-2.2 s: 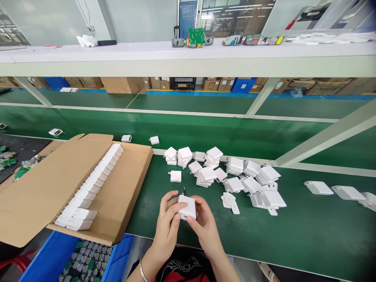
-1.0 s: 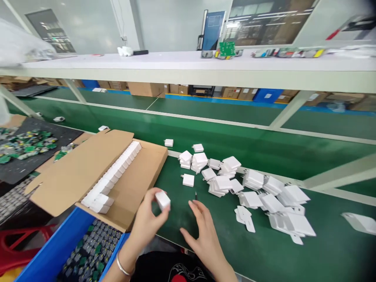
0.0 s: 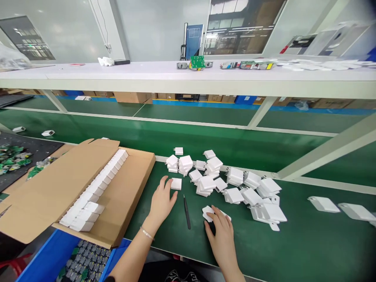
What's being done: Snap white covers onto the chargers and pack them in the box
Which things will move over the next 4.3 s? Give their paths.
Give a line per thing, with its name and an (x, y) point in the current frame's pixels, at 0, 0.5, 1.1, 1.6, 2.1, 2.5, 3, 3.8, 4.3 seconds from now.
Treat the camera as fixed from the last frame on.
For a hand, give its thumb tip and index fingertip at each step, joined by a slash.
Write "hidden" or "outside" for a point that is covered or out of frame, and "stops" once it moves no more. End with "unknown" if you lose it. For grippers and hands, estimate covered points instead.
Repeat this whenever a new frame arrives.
white charger: (176, 184) (176, 185) (180, 210) (183, 213) (185, 211) (186, 217) (183, 218) (104, 195) hidden
white charger cover: (208, 214) (207, 214) (183, 214) (184, 217) (184, 220) (186, 226) hidden hidden hidden
left hand: (174, 191)/(173, 181) (174, 189)/(179, 182) (180, 209)/(188, 210) (181, 210)/(190, 211) (179, 209)/(188, 202) (185, 213)/(194, 214) (171, 209)/(184, 202) (110, 195)/(107, 191) (121, 182)/(115, 179)
right hand: (208, 222)/(206, 216) (207, 217)/(204, 212) (186, 218)/(180, 207) (195, 210)/(186, 210) (187, 215)/(189, 207) (188, 218)/(186, 212) (185, 230)/(186, 209) (217, 222)/(217, 214) (226, 221)/(228, 215)

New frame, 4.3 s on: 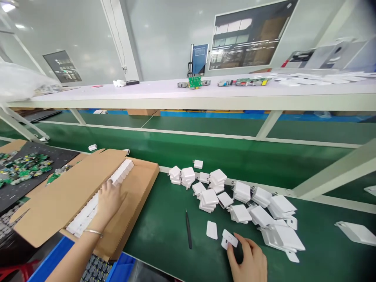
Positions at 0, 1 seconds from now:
white charger: (199, 164) (223, 148)
white charger cover: (230, 238) (239, 239)
left hand: (124, 191)/(120, 187) (223, 156)/(226, 145)
right hand: (231, 242)/(235, 235) (244, 244)/(237, 237)

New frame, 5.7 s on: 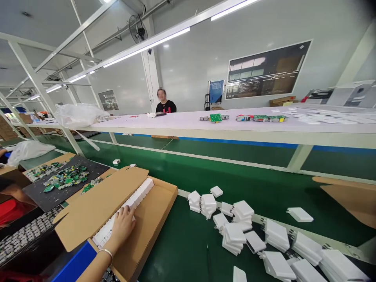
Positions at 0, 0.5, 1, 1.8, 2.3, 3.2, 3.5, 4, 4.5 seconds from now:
white charger: hidden (194, 198) (194, 197) (189, 227) (181, 236) (201, 281) outside (197, 280) outside
white charger cover: hidden hidden outside outside outside outside (221, 281) (220, 280) (200, 281)
left hand: (132, 219)/(134, 214) (117, 212)/(123, 208) (200, 209)/(197, 187) (190, 236)/(195, 218) (184, 241)/(188, 226) outside/(208, 274) (192, 276)/(206, 277) (186, 263)/(203, 275) (193, 268)/(205, 275)

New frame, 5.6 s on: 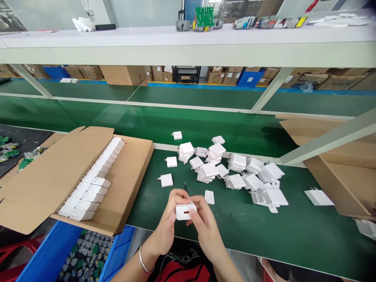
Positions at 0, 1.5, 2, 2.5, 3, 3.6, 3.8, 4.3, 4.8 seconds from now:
white charger: (185, 211) hidden hidden (188, 207) (200, 210) (202, 215) (198, 212) (190, 208) (105, 177)
white charger cover: (186, 212) hidden hidden (187, 217) (192, 218) (193, 221) (190, 217) hidden hidden
white charger: (177, 136) (216, 136) (239, 175) (237, 178) stops
right hand: (189, 207)/(185, 205) (208, 135)/(211, 132) (244, 180)/(233, 169) (199, 219)/(199, 189) (196, 212)/(195, 195) (190, 215)/(192, 197) (191, 212)/(190, 194) (189, 212)/(188, 191) (210, 207)/(209, 202)

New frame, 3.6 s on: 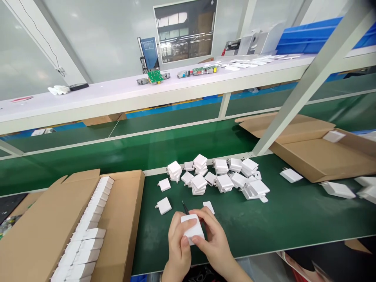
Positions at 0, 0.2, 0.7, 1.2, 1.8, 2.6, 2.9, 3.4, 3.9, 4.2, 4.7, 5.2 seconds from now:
white charger: (192, 228) (188, 226) (184, 225) (103, 222) (101, 223) (98, 224) stops
white charger: (164, 206) (164, 206) (164, 206) (164, 206) (164, 206) (179, 211) (179, 218) (178, 227) (184, 235) (181, 230) (183, 222) (185, 223)
white charger cover: (209, 207) (209, 207) (209, 207) (209, 207) (209, 207) (217, 202) (215, 204) (211, 212) (186, 236) (183, 232) (186, 232) (189, 234)
left hand: (185, 237)/(195, 222) (181, 236)/(192, 220) (172, 212)/(181, 201) (112, 218)/(110, 214) (114, 213)/(106, 209) (181, 219)/(177, 199) (182, 229)/(176, 205) (177, 240)/(185, 216) (182, 246)/(193, 225) (182, 235)/(192, 224) (181, 227)/(187, 212) (184, 224)/(189, 214)
right hand: (191, 234)/(189, 214) (191, 231)/(186, 212) (190, 232)/(184, 210) (212, 220)/(209, 215) (222, 214)/(224, 208) (222, 207)/(217, 200) (219, 208)/(214, 203) (215, 219)/(212, 215) (196, 240)/(187, 240) (196, 233)/(188, 222) (189, 226)/(184, 211) (189, 225)/(187, 215)

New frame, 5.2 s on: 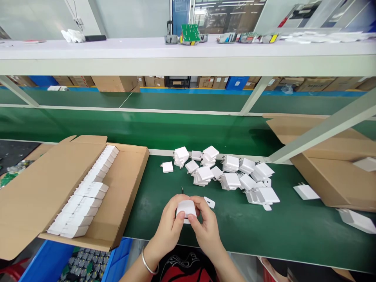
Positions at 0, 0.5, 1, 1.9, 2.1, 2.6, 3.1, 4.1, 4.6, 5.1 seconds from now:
white charger: (186, 210) (183, 211) (179, 211) (103, 181) stops
white charger: (167, 167) (167, 167) (167, 167) (167, 167) (169, 168) (170, 178) (155, 162) stops
white charger cover: (210, 202) (210, 202) (210, 202) (208, 201) (210, 203) (207, 205) (208, 208) (211, 211) (209, 208) (185, 215)
white charger: (181, 153) (181, 153) (181, 153) (181, 153) (181, 153) (181, 153) (182, 154) (167, 187) (177, 209) (184, 214)
white charger: hidden hidden hidden (182, 158) (182, 158) (182, 158) (182, 160) (167, 182) stops
left hand: (183, 209)/(189, 201) (184, 212)/(188, 202) (171, 206)/(177, 191) (135, 173)/(130, 166) (169, 173)/(167, 162) (169, 183)/(171, 171) (179, 165)/(176, 145) (167, 193)/(171, 181) (174, 216)/(184, 203) (180, 211)/(192, 208)
right hand: (188, 212)/(186, 202) (190, 211)/(187, 202) (185, 217)/(181, 197) (210, 204)/(211, 200) (211, 206)/(211, 203) (212, 206)/(209, 205) (211, 207)/(208, 205) (213, 216)/(208, 205) (210, 214)/(206, 205) (192, 217)/(188, 199)

